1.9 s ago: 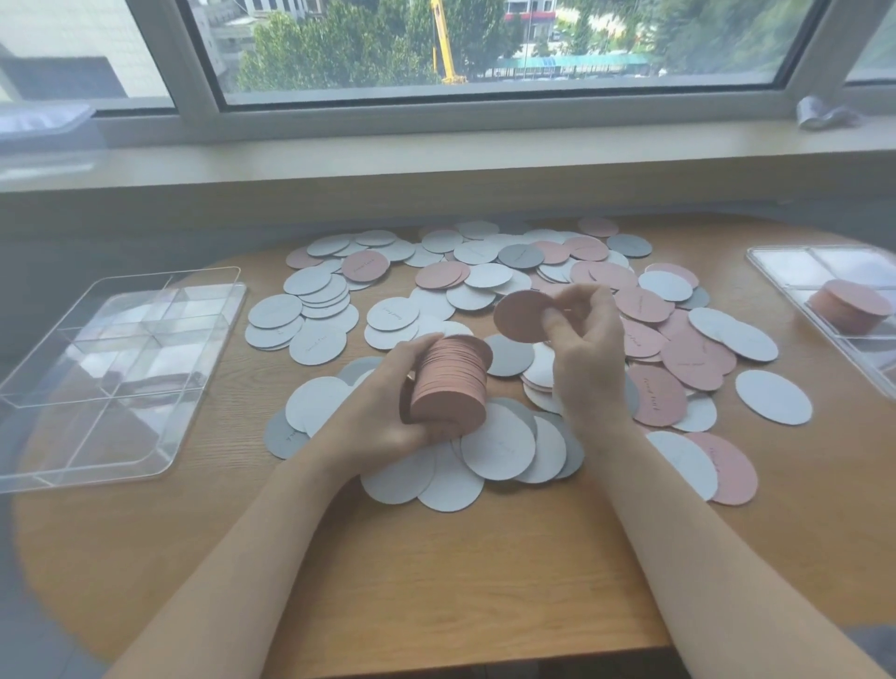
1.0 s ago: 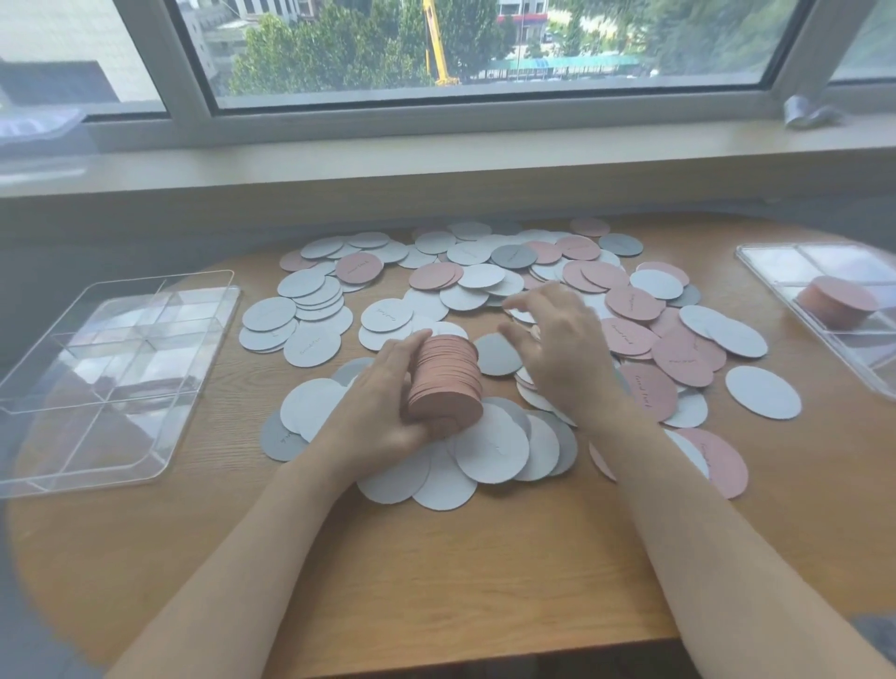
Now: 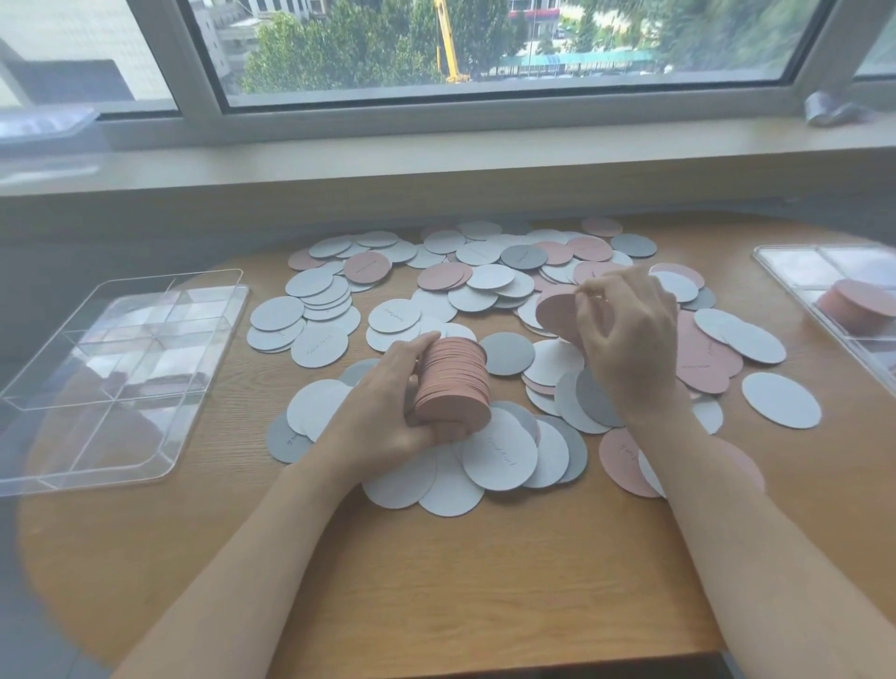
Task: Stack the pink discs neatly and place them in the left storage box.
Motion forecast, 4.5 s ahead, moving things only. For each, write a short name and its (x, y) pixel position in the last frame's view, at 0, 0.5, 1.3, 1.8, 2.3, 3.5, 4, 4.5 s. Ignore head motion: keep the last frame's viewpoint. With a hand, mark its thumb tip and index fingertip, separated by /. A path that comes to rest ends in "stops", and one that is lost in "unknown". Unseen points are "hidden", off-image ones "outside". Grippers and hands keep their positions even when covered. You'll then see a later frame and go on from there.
pink disc: (563, 315) (456, 336) hidden hidden hidden hidden hidden hidden
pink disc: (634, 340) (634, 340) (634, 340) (626, 326) (481, 314) hidden hidden hidden
pink disc: (593, 347) (593, 347) (593, 347) (593, 347) hidden (590, 342) (587, 305) (464, 334)
right hand: (589, 295)/(585, 294) (485, 341)/(468, 324) (607, 326)/(612, 306) (648, 333)/(633, 320) (520, 314)/(511, 290) (598, 338)/(608, 341) (599, 298)/(608, 288) (488, 337)/(473, 320)

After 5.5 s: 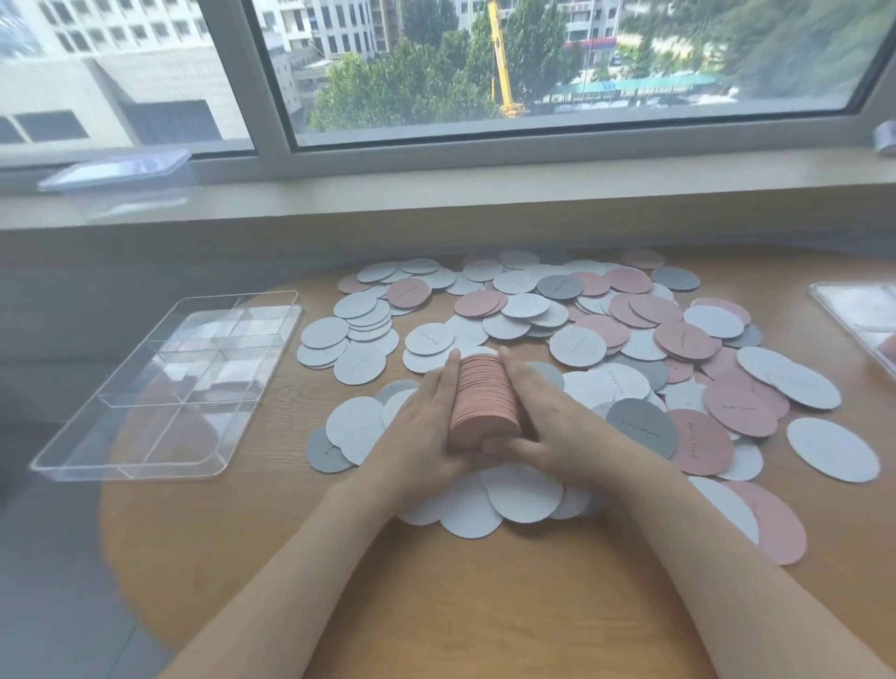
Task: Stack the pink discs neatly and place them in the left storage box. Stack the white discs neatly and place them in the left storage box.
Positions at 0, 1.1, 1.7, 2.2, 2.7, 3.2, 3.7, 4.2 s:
stack of pink discs: (484, 400) (424, 352) (130, 320) (139, 351) (134, 353) (142, 354) stops
left hand: (506, 457)/(457, 345) (433, 397)/(389, 303) (111, 309)/(128, 311) (114, 336)/(130, 356) (89, 330)/(102, 349) (306, 373)/(317, 362) (412, 451)/(411, 427) (407, 441)/(410, 430)
right hand: (481, 441)/(503, 343) (436, 377)/(438, 303) (133, 294)/(153, 318) (135, 324)/(179, 345) (135, 329)/(178, 338) (390, 355)/(391, 350) (442, 541)/(412, 433) (440, 479)/(445, 434)

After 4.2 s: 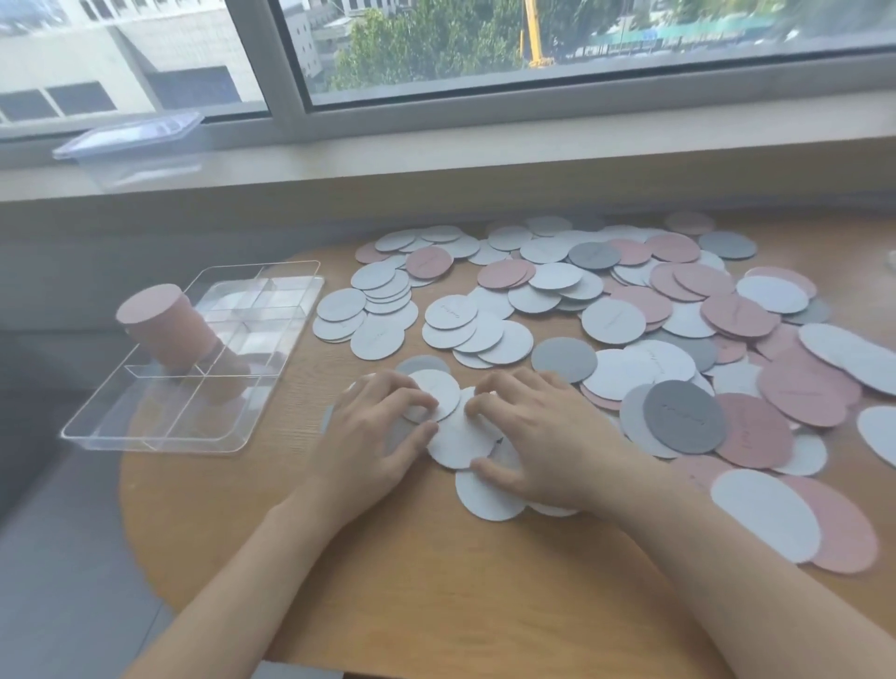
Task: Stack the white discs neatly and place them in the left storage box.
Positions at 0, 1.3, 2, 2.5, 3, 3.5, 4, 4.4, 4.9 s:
stack of white discs: (462, 431) (455, 408) (462, 413) (461, 393) (460, 409) (456, 411) (478, 387) (476, 393) (474, 394)
white disc: (363, 398) (363, 398) (363, 398) (363, 398) (363, 398) (363, 398) (380, 417) (369, 404) (411, 401)
left hand: (431, 421)/(434, 409) (436, 432)/(434, 376) (449, 445)/(444, 383) (420, 420)/(426, 386) (422, 417)/(429, 392) (418, 413)/(435, 370) (408, 439)/(389, 374) (394, 416)/(368, 373) (399, 402)/(419, 358)
right hand: (466, 462)/(471, 414) (483, 425)/(452, 370) (450, 455)/(442, 369) (476, 408)/(460, 336) (470, 418)/(457, 364) (474, 407)/(452, 358) (501, 388)/(495, 382) (497, 393)/(491, 379) (486, 395)/(476, 364)

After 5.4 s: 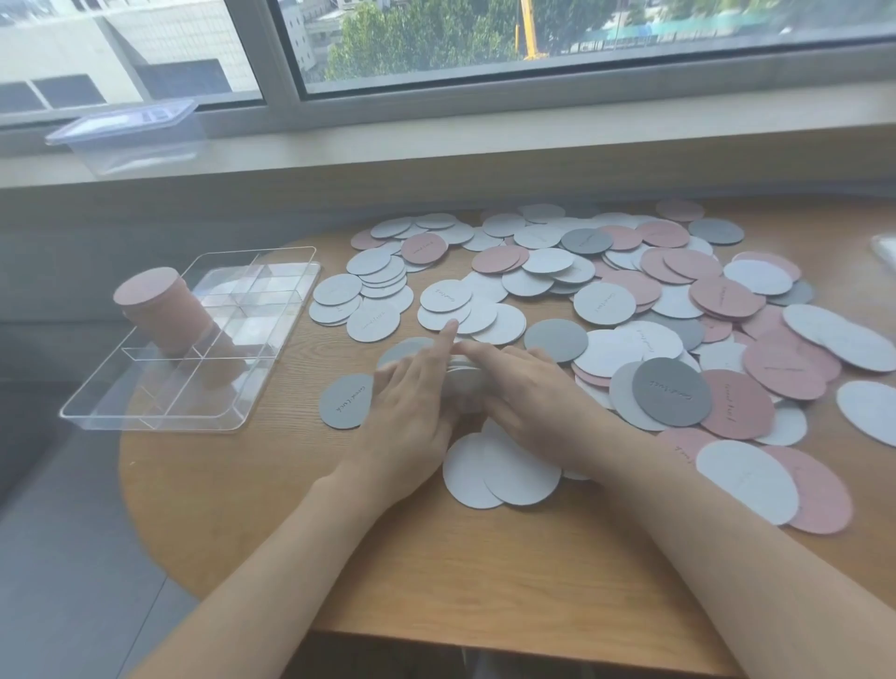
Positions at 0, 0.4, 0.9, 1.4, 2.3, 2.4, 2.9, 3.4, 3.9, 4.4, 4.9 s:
stack of white discs: (465, 382) (480, 368) (531, 324) (505, 347) (515, 349) (511, 353) (498, 358) (493, 359) (491, 363) (479, 350) (490, 360)
white disc: (521, 468) (521, 468) (520, 460) (486, 416) hidden hidden hidden hidden hidden hidden hidden
white disc: (473, 473) (473, 473) (473, 473) (473, 473) (481, 470) (478, 469) (462, 384) hidden hidden hidden hidden
white disc: hidden hidden (576, 455) (576, 455) (576, 455) (576, 455) (576, 455) (576, 455) (576, 455) (565, 438) (536, 342)
left hand: (454, 399)/(449, 323) (445, 390)/(458, 337) (508, 473)/(499, 405) (477, 429)/(468, 400) (479, 491)/(486, 424) (478, 496)/(484, 430) (455, 384)/(440, 362) (488, 365)/(487, 332) (482, 373)/(473, 367) (474, 356)/(471, 349) (483, 367)/(481, 355)
right hand: (482, 388)/(447, 339) (506, 373)/(488, 354) (542, 327)/(545, 318) (515, 354)/(509, 325) (519, 353)/(513, 315) (515, 354)/(509, 318) (504, 355)/(486, 328) (483, 366)/(487, 323) (582, 478)/(586, 424) (561, 453)/(545, 424) (559, 320)/(549, 324)

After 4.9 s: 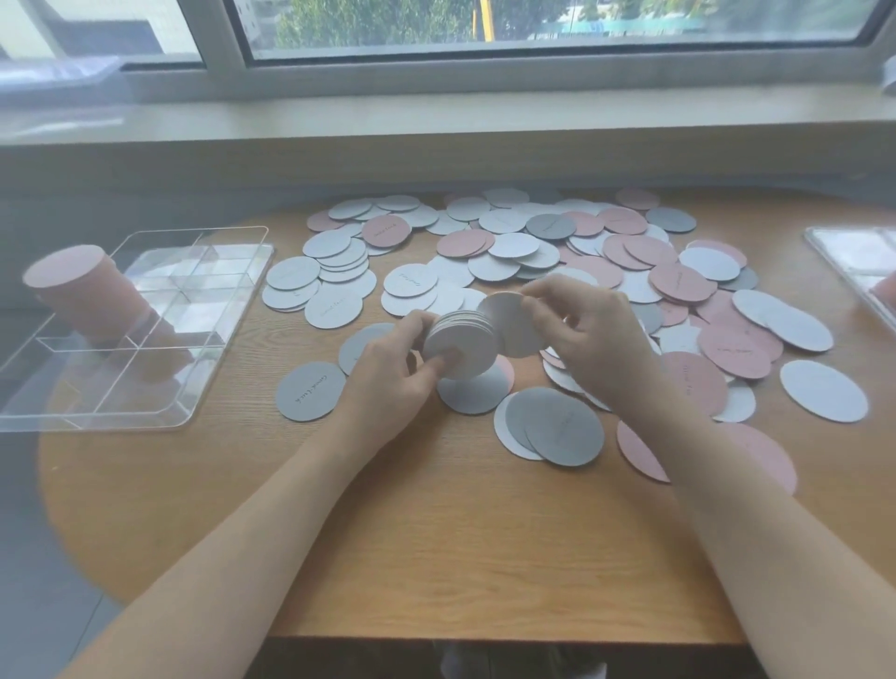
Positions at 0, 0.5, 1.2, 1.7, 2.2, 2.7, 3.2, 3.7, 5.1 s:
stack of white discs: (461, 344) (468, 351) (419, 332) (423, 332) (441, 339) (445, 333) (476, 333) stops
white disc: (410, 280) (410, 280) (410, 280) (410, 280) (410, 280) (410, 280) (410, 280) (418, 282) (448, 308)
left hand: (453, 352)/(452, 340) (466, 364)/(469, 317) (400, 346)/(404, 321) (412, 345)/(410, 324) (432, 350)/(430, 299) (440, 345)/(429, 294) (412, 310)/(411, 270) (416, 285)/(415, 280) (448, 323)/(433, 294)
right hand: (530, 303)/(520, 307) (484, 356)/(473, 319) (452, 322)/(453, 288) (500, 304)/(503, 305) (483, 312)/(481, 317) (450, 335)/(450, 310) (485, 340)/(477, 306) (483, 340)/(473, 299) (486, 342)/(501, 330)

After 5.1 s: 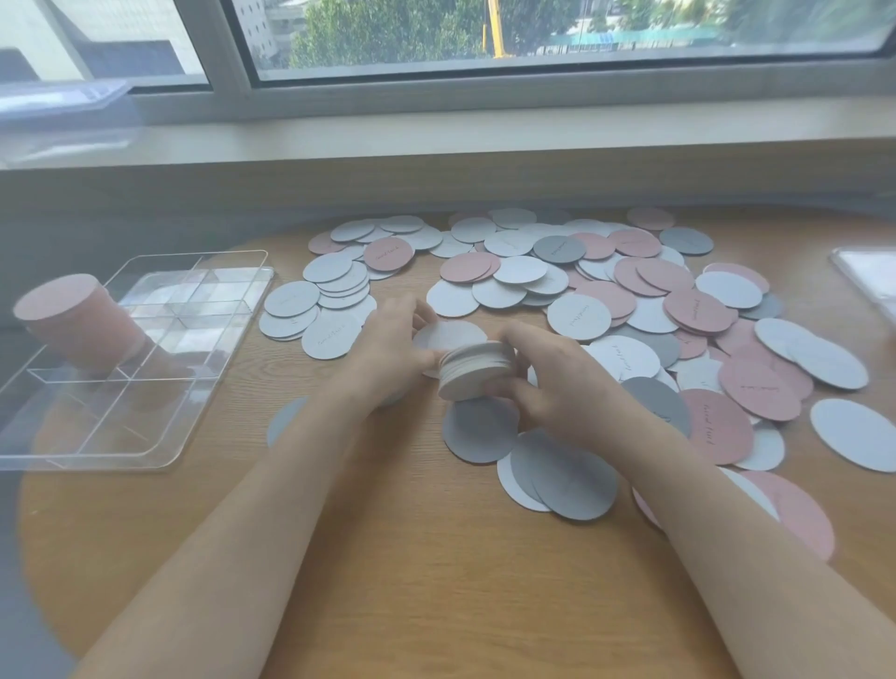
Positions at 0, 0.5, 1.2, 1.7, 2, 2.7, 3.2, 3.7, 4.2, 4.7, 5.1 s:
stack of white discs: (476, 371) (478, 364) (471, 355) (473, 360) (475, 361) (484, 355) (484, 358) (482, 358) (484, 354) (475, 354) (472, 351)
white disc: (452, 298) (452, 298) (452, 298) (452, 298) (452, 298) (436, 302) (464, 337) (462, 338) hidden hidden hidden
left hand: (449, 355)/(434, 324) (442, 341)/(452, 332) (480, 364)/(459, 296) (446, 321)/(462, 313) (450, 306)/(444, 280) (409, 290)/(409, 301) (449, 298)/(461, 294) (440, 297)/(433, 313) (468, 355)/(475, 331) (448, 367)/(473, 295) (455, 362)/(468, 295)
right hand: (489, 380)/(504, 368) (487, 376)/(479, 314) (485, 369)/(469, 310) (500, 376)/(467, 329) (508, 376)/(473, 331) (491, 368)/(486, 311) (502, 369)/(499, 350) (494, 369)/(482, 333) (486, 365)/(498, 347) (492, 349)/(496, 292) (488, 307)/(505, 269)

